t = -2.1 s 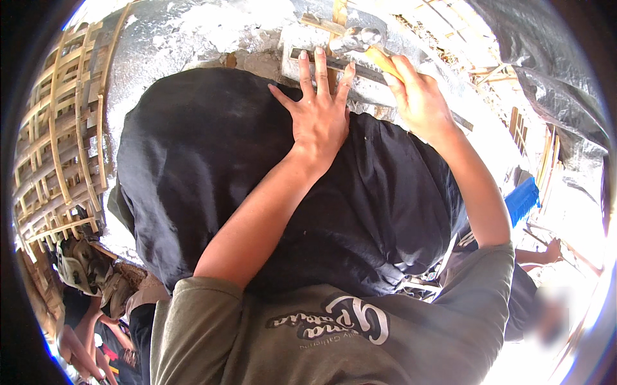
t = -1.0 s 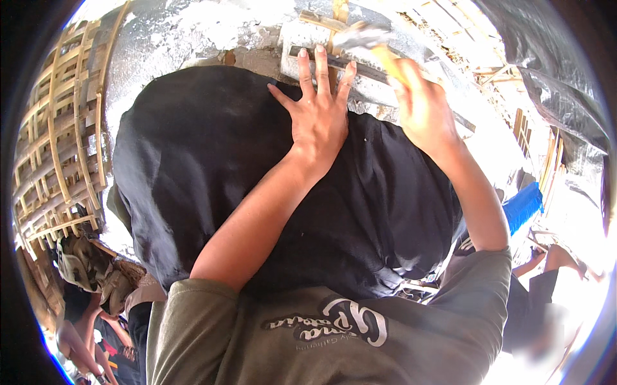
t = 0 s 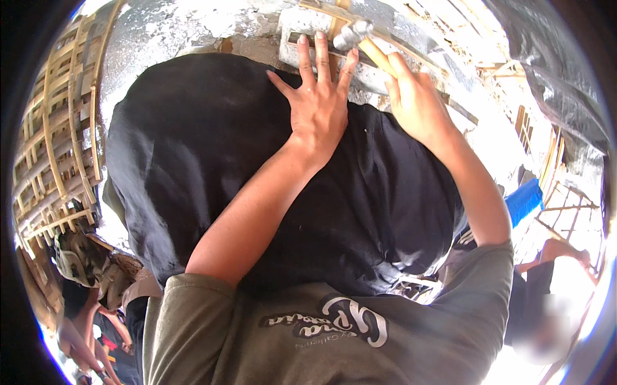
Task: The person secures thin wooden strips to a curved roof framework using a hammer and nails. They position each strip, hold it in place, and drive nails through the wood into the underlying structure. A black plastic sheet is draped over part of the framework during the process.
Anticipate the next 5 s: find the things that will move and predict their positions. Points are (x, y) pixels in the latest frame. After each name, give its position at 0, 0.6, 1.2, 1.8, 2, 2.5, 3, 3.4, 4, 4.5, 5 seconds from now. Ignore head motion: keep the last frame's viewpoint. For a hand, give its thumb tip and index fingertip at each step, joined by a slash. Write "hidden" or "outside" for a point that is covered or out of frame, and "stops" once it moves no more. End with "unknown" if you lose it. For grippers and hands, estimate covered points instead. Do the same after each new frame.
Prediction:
hammer with wooden handle: (380, 58) (400, 51) (393, 54) (372, 59) (368, 58) (446, 47) (419, 53) (417, 52) (417, 52) (418, 53) (411, 50)
left hand: (337, 94)/(354, 53) (336, 92)/(354, 55) (339, 89)/(356, 55) (336, 90)/(354, 56) (331, 88)/(350, 55) (334, 87)/(351, 53) (344, 92)/(354, 49) (348, 94)/(354, 48) (346, 94)/(355, 47) (355, 87)/(353, 40) (314, 63)/(307, 72)
right hand: (393, 74)/(393, 63) (390, 78)/(386, 64) (389, 75)/(390, 61) (388, 77)/(391, 63) (386, 74)/(387, 60) (435, 60)/(439, 45) (418, 63)/(423, 61) (418, 66)/(421, 63) (417, 65)/(421, 59) (417, 66)/(421, 57) (414, 63)/(417, 56)

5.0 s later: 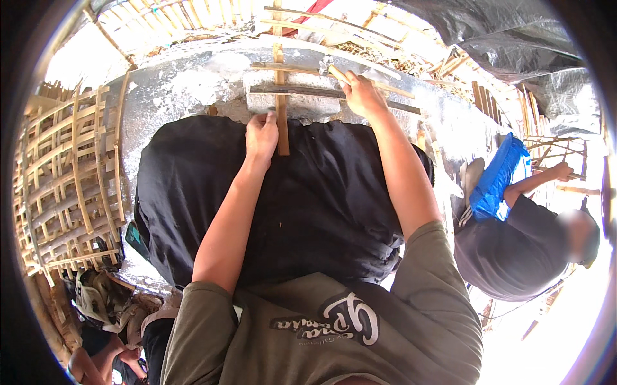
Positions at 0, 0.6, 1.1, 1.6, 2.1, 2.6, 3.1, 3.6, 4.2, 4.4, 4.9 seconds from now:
hammer with wooden handle: (340, 76) (343, 76) (343, 76) (362, 61) (392, 96) (385, 127) (376, 118) (374, 117) (375, 117) (374, 117) (373, 125)
bamboo strip frame with cross slats: (280, 66) (281, 68) (280, 65) (277, 66) (279, 67) (277, 66) (279, 66) (278, 67) (278, 66) (278, 67) (286, 38)
left hand: (273, 109)/(272, 118) (267, 116)/(287, 123) (279, 113)/(291, 123) (279, 114)/(293, 124) (279, 114)/(294, 125) (277, 115)/(291, 124) (279, 114)/(293, 124) (279, 116)/(293, 126) (279, 116)/(294, 127) (279, 116)/(293, 126) (279, 103)/(292, 115)
right hand: (345, 85)/(347, 78) (345, 83)/(348, 78) (346, 84)/(348, 79) (359, 67)/(363, 68) (397, 100)/(394, 107) (387, 133)/(387, 135) (377, 119)/(373, 131) (375, 119)/(371, 131) (376, 119)/(371, 129) (376, 119)/(371, 131) (374, 127)/(375, 135)

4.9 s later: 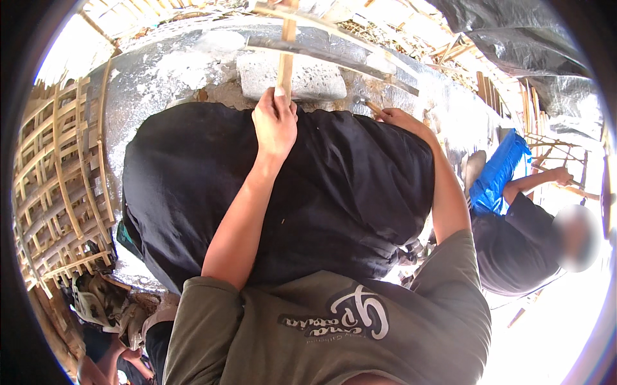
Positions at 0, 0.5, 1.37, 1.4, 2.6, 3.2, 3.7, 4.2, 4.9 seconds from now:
bamboo strip frame with cross slats: (290, 14) (285, 21) (282, 28) (282, 27) (278, 23) stops
left hand: (279, 87)/(293, 100) (286, 78)/(302, 89) (284, 75)/(300, 85) (284, 74)/(300, 84) (291, 70)/(303, 82) (284, 71)/(298, 81) (281, 73)/(297, 83) (279, 73)/(295, 82) (276, 67)/(293, 77)

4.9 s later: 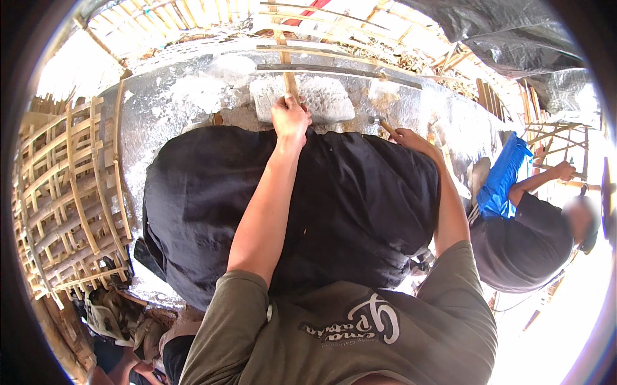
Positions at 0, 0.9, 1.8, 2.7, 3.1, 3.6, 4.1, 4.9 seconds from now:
hammer with wooden handle: (389, 130) (418, 85) (330, 70) (356, 61) (350, 61) (347, 63) (327, 61) (331, 62)
left hand: (286, 92)/(302, 100) (289, 92)/(301, 103) (294, 91)/(291, 105) (286, 99)/(296, 117) stops
right hand: (391, 134)/(392, 138) (408, 94)/(413, 86) (324, 80)/(329, 73) (347, 63)/(354, 56) (340, 65)/(350, 60) (339, 69)/(348, 64) (328, 69)/(333, 65) (331, 71)/(335, 62)

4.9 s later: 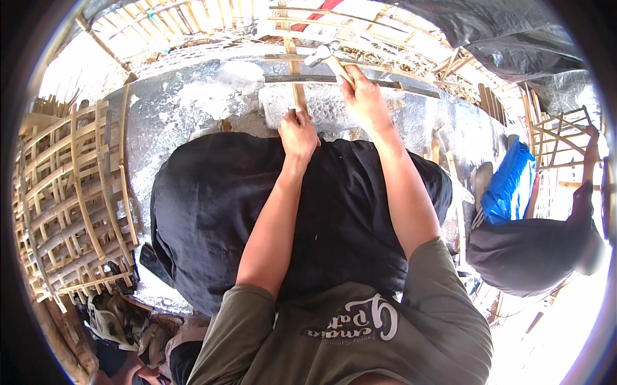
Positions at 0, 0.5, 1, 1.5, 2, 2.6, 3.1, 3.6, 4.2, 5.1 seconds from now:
hammer with wooden handle: (340, 70) (331, 74) (322, 70) (320, 78) (316, 82) (316, 84) (313, 83) stops
left hand: (299, 105)/(308, 121) (299, 105)/(309, 121) (299, 106)/(310, 121) (299, 107)/(310, 123) (299, 108)/(308, 123) (302, 109)/(310, 126) (303, 109)/(301, 124) (385, 126)/(369, 112) (462, 272)/(469, 259) (292, 110)/(281, 102)
right hand: (340, 80)/(344, 71) (333, 83)/(334, 72) (330, 89)/(325, 67) (326, 90)/(324, 69) (327, 93)/(321, 71) (324, 98)/(319, 79) (319, 99)/(317, 78) (319, 100)/(320, 79) (315, 94)/(313, 77) (315, 95)/(315, 78)

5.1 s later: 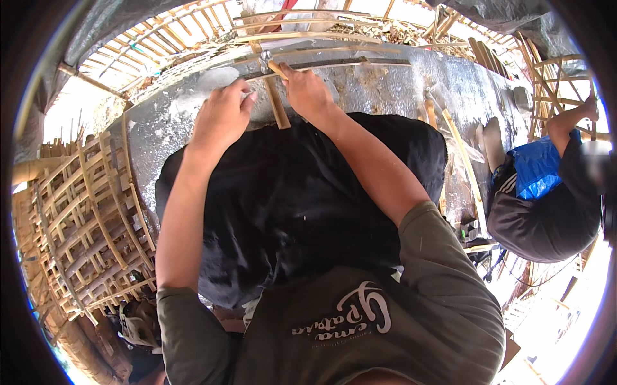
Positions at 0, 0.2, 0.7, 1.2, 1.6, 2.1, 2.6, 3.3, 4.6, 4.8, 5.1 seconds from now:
hammer with wooden handle: (279, 71) (279, 71) (280, 73) (280, 72) (333, 54) (371, 87) (462, 120) (459, 152) (401, 117) (409, 122) (405, 123)
left hand: (257, 100)/(248, 97) (270, 99)/(238, 86) (286, 111)/(241, 73) (289, 124)/(247, 78) unknown
right hand: (287, 82)/(285, 66) (287, 83)/(283, 67) (286, 84)/(285, 69) (285, 81)/(281, 67) (322, 51)/(320, 36) (375, 60)/(362, 67) (437, 119)/(455, 126) (445, 152)/(453, 161) (395, 126)/(404, 126) (404, 133)/(410, 134) (396, 131)/(402, 138)

